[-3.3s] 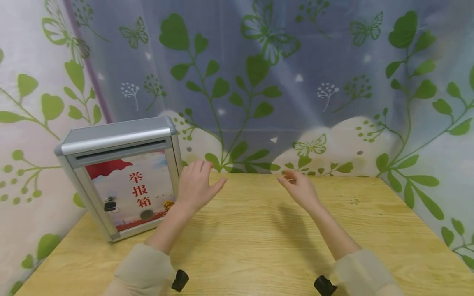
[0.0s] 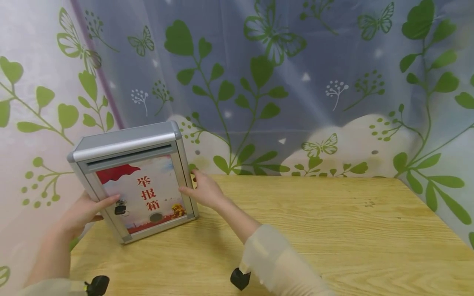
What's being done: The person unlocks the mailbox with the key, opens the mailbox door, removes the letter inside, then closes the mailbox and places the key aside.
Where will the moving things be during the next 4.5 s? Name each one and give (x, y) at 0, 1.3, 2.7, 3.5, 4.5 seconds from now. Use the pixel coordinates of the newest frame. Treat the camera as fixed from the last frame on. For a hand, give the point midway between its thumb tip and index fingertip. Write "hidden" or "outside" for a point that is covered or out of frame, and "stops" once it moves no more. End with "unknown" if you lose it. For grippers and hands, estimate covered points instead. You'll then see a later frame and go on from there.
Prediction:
silver mailbox with red lettering: (141, 184) (139, 184) (141, 175) (153, 164) (184, 152)
black-headed key: (120, 210) (119, 209) (124, 202) (136, 190) (166, 176)
left hand: (125, 185) (125, 185) (129, 177) (141, 166) (168, 155)
right hand: (189, 176) (185, 171) (189, 163) (199, 154) (224, 146)

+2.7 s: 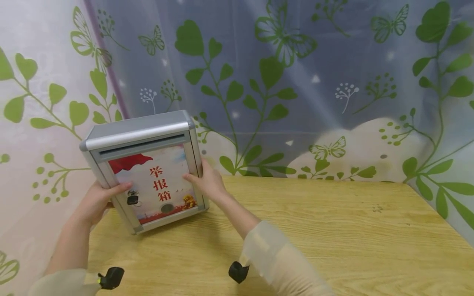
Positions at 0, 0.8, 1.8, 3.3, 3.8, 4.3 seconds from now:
silver mailbox with red lettering: (150, 173) (162, 162) (193, 151) (240, 148) (253, 151) (269, 156)
black-headed key: (133, 200) (145, 188) (175, 175) (217, 169) (230, 170) (246, 174)
left hand: (138, 175) (149, 165) (176, 154) (218, 147) (230, 148) (245, 150)
right hand: (196, 163) (206, 154) (232, 146) (272, 148) (286, 151) (301, 159)

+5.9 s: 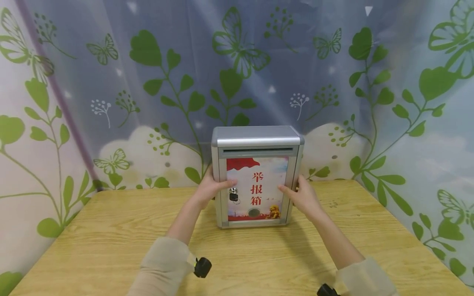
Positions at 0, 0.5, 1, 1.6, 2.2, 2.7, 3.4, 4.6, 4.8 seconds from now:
left hand: (230, 170) (230, 171) (217, 159) (221, 140) (230, 145) stops
right hand: (282, 181) (283, 182) (284, 179) (289, 186) (277, 197) (240, 192) (233, 196) stops

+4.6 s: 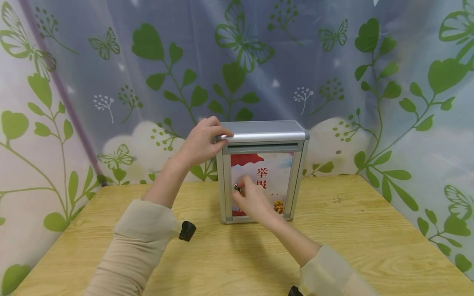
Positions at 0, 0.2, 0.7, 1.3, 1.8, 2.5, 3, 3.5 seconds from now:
black-headed key: (240, 190) (240, 190) (240, 189) (240, 193) (243, 198) (253, 212) (266, 222) (280, 228)
right hand: (237, 188) (236, 188) (236, 188) (238, 192) (241, 199) (252, 212) (265, 218) (278, 222)

